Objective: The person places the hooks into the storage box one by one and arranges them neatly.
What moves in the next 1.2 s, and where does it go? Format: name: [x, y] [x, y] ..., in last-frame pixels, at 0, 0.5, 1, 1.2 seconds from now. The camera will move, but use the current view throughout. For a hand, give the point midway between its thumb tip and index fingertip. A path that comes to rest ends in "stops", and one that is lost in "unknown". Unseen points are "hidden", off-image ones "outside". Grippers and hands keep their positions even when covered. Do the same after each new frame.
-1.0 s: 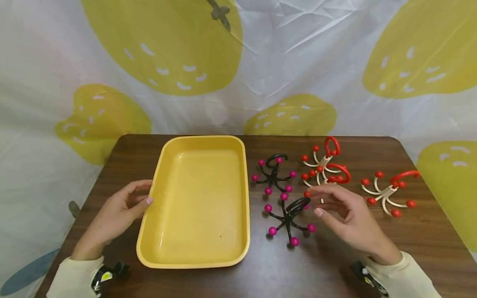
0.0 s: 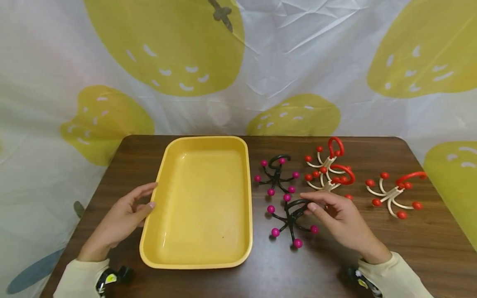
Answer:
black hook with pink balls: [291, 219] [292, 219] [293, 210] [291, 204]
right hand: [305, 199] [305, 198] [309, 188] [308, 181]

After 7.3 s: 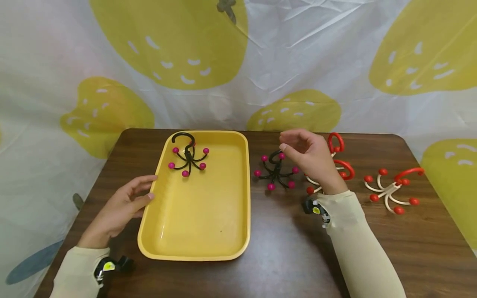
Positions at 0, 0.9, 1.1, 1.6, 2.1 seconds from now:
black hook with pink balls: [276, 171] [276, 171] [277, 171] [277, 169] [274, 161]
right hand: [281, 142] [278, 153] [278, 152] [279, 149] [278, 139]

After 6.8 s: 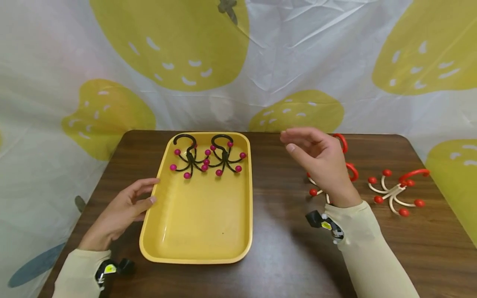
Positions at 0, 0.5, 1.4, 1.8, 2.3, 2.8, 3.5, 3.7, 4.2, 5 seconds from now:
red and cream hook: [329, 186] [329, 186] [331, 183] [331, 183] [331, 184] [326, 181] [299, 175] [293, 173] [271, 172] [237, 169]
right hand: [286, 140] [327, 149] [349, 170] [347, 170] [347, 169] [343, 164] [318, 153] [311, 150] [286, 146] [245, 143]

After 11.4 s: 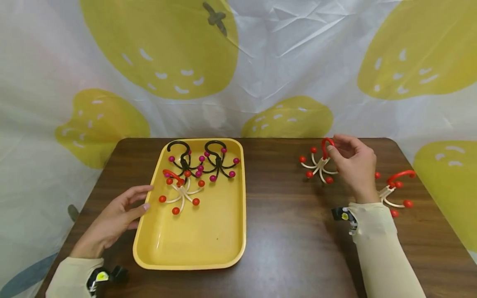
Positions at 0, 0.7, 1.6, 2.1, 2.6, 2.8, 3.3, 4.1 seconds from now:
red and cream hook: [322, 162] [322, 163] [319, 161] [307, 161] [292, 161] [287, 161] [268, 165] [240, 171]
right hand: [328, 141] [327, 142] [326, 139] [315, 136] [299, 137] [294, 137] [273, 139] [239, 146]

